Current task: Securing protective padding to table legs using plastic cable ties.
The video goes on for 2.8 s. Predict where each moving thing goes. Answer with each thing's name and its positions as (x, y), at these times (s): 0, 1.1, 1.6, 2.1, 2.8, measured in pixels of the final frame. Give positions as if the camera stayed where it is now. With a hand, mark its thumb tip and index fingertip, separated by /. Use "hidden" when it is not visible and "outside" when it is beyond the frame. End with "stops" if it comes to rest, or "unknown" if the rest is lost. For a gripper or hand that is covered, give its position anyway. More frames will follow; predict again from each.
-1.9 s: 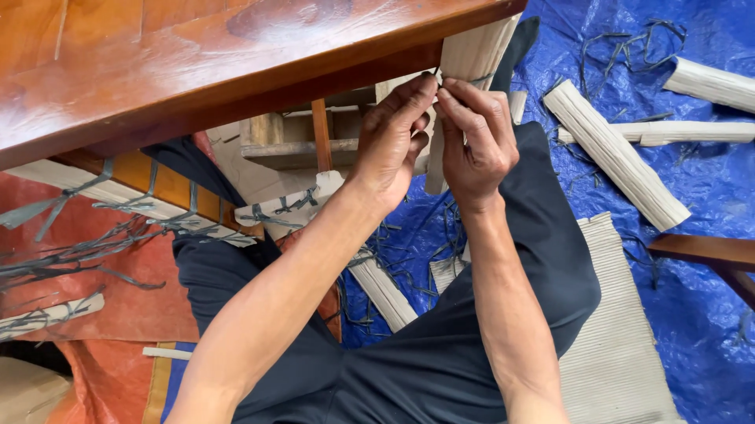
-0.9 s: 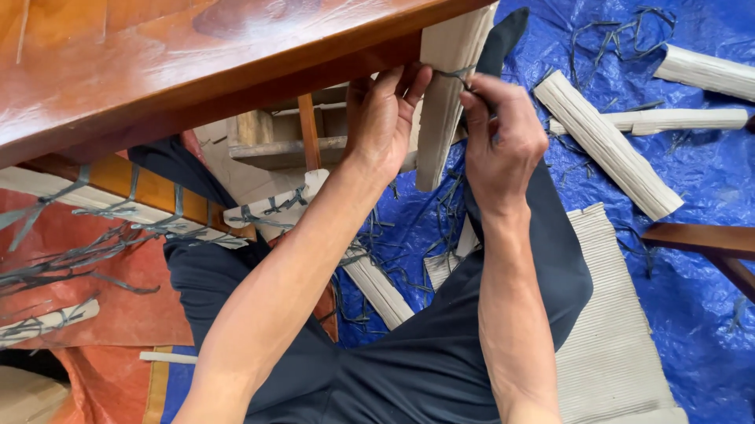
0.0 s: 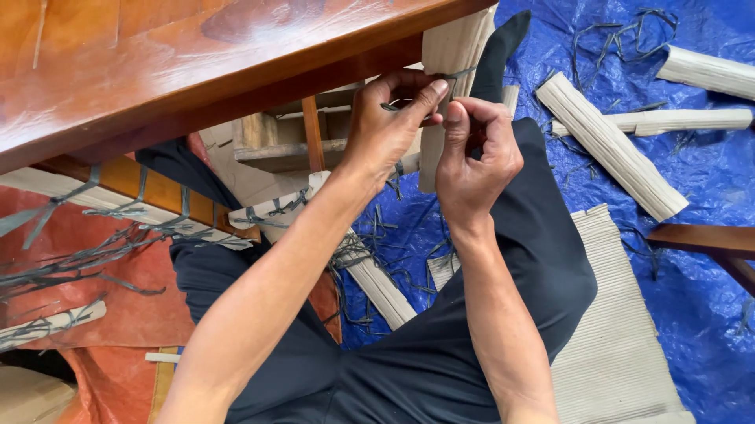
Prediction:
left hand: (440, 83)/(435, 84) (442, 91)/(440, 87) (439, 92)/(435, 90) (426, 89)/(429, 82) (430, 102)/(423, 84)
right hand: (453, 102)/(459, 107) (464, 100)/(462, 96) (453, 84)/(458, 80) (437, 91)/(446, 88) (449, 76)/(452, 95)

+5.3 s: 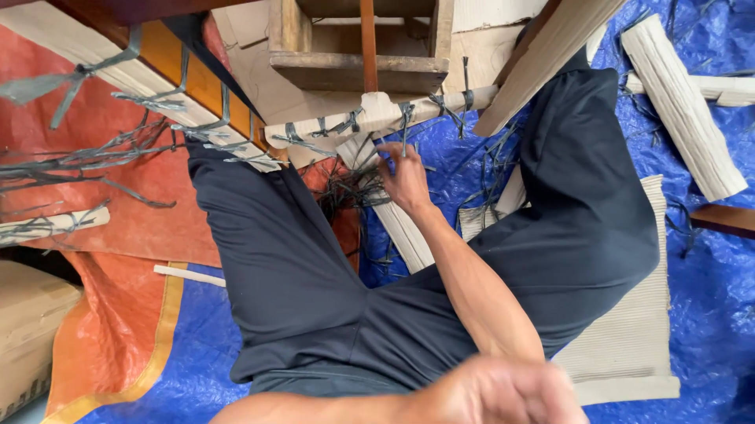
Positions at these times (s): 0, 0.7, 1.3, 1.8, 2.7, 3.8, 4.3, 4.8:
grey plastic tie strip: hidden (470, 151) (504, 120) outside (527, 15) (535, 72) (539, 72) (556, 68)
left hand: outside/(517, 423) (452, 172)/(446, 181) (503, 110)/(484, 126) (539, 4)/outside (488, 37)/(485, 37) (513, 107)/(508, 105) (510, 114)/(505, 112) (579, 129)/(575, 121)
right hand: (378, 165)/(379, 149) (515, 138)/(502, 133) (526, 117)/(506, 136) outside/(645, 3) (601, 54)/(598, 56) (596, 75)/(600, 53) (584, 74)/(591, 62) (547, 95)/(570, 56)

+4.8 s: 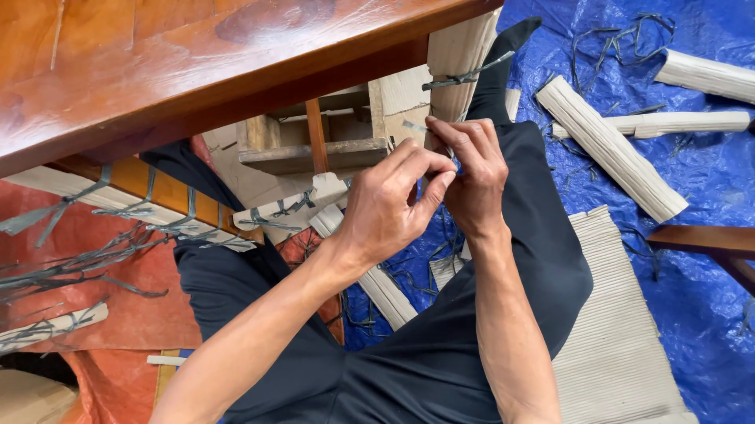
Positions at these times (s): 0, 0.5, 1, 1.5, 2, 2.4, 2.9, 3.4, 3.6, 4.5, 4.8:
grey plastic tie strip: (425, 130) (436, 142) (444, 122) (451, 110) (455, 109) (462, 111) (414, 100) (456, 111) (447, 127) (454, 123) (450, 108)
left hand: (450, 175)/(445, 169) (429, 126)/(437, 118) (443, 116)/(442, 133) (403, 101)/(412, 116) (401, 90)/(408, 103) (405, 104)/(407, 112) (451, 125)/(443, 121) (437, 123)/(446, 106) (440, 125)/(454, 107) (456, 108)/(448, 116) (438, 97)/(435, 103)
right hand: (435, 148)/(435, 119) (444, 143)/(435, 130) (449, 130)/(451, 127) (496, 110)/(488, 114) (474, 113)/(470, 107) (480, 112)/(478, 112) (452, 122)/(455, 111) (452, 122)/(456, 121) (449, 127)/(455, 122) (459, 113)/(469, 119) (459, 112)/(468, 113)

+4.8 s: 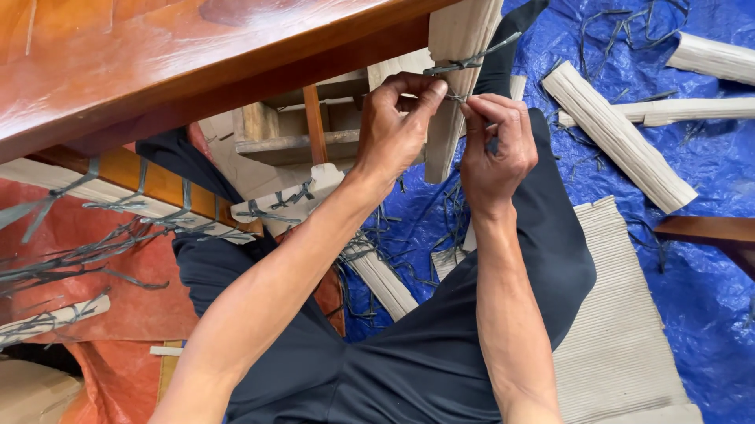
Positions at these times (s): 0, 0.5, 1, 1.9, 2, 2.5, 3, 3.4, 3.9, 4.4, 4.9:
grey plastic tie strip: (455, 98) (452, 102) (445, 119) stops
grey plastic tie strip: hidden hidden hidden (474, 167) (501, 147) (412, 102) (430, 94) (419, 105) (422, 127) (427, 147) (425, 164)
left hand: (443, 86)/(440, 92) (422, 88)/(425, 89) (356, 275)/(355, 269) (347, 280)/(350, 279) (349, 280)/(352, 277) (392, 115)/(403, 97) (426, 90)/(428, 87) (403, 116)/(399, 116) (401, 153)/(398, 157) (411, 180)/(410, 181) (425, 194)/(423, 189)
right hand: (465, 102)/(474, 104) (484, 102)/(491, 101) (513, 120)/(503, 123) (476, 179)/(481, 171) (495, 170)/(503, 160) (477, 80)/(472, 75) (475, 93)/(472, 90) (472, 158)/(476, 155) (454, 173)/(459, 176) (453, 169)/(458, 162) (439, 164)/(435, 150)

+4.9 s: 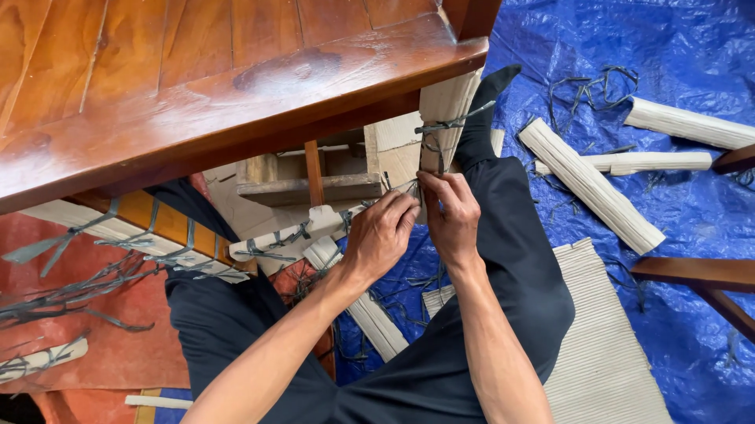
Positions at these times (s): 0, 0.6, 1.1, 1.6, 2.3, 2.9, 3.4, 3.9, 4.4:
grey plastic tie strip: (416, 184) (412, 184) (416, 177) (419, 174) (414, 178) (423, 167) stops
left hand: (417, 209)/(415, 206) (405, 177)/(420, 170) (411, 176)/(403, 176) (414, 181)/(414, 180) (409, 173)/(408, 168) (416, 168)/(418, 174) (403, 154)/(405, 160) (400, 152)/(405, 154) (400, 142)/(400, 148)
right hand: (428, 184)/(424, 171) (422, 186)/(419, 178) (417, 189)/(418, 178) (424, 183)/(426, 176) (418, 181)/(422, 179) (422, 179)/(426, 174) (462, 171)/(457, 176) (427, 168)/(450, 162) (445, 165)/(438, 178)

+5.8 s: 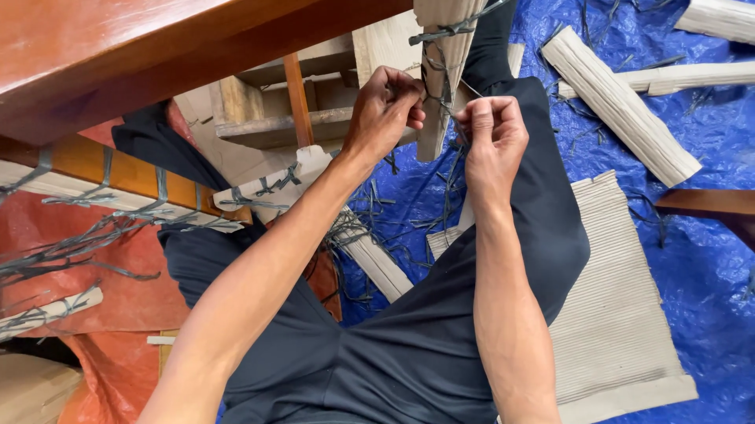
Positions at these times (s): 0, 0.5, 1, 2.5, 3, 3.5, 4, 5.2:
grey plastic tie strip: hidden hidden hidden (391, 140) (375, 148) (575, 45) (477, 65) (409, 95)
left hand: (420, 83)/(415, 87) (423, 84)/(422, 96) (420, 83)/(422, 95) (376, 167)/(381, 159) (320, 96)/(341, 109) (328, 38)/(347, 44) (425, 55)/(420, 65) (404, 115)/(400, 119)
right hand: (480, 98)/(472, 109) (518, 95)/(503, 99) (516, 103)/(516, 97) (383, 164)/(384, 172) (392, 156)/(395, 164) (582, 54)/(567, 68) (460, 59)/(456, 62) (435, 125)/(441, 126)

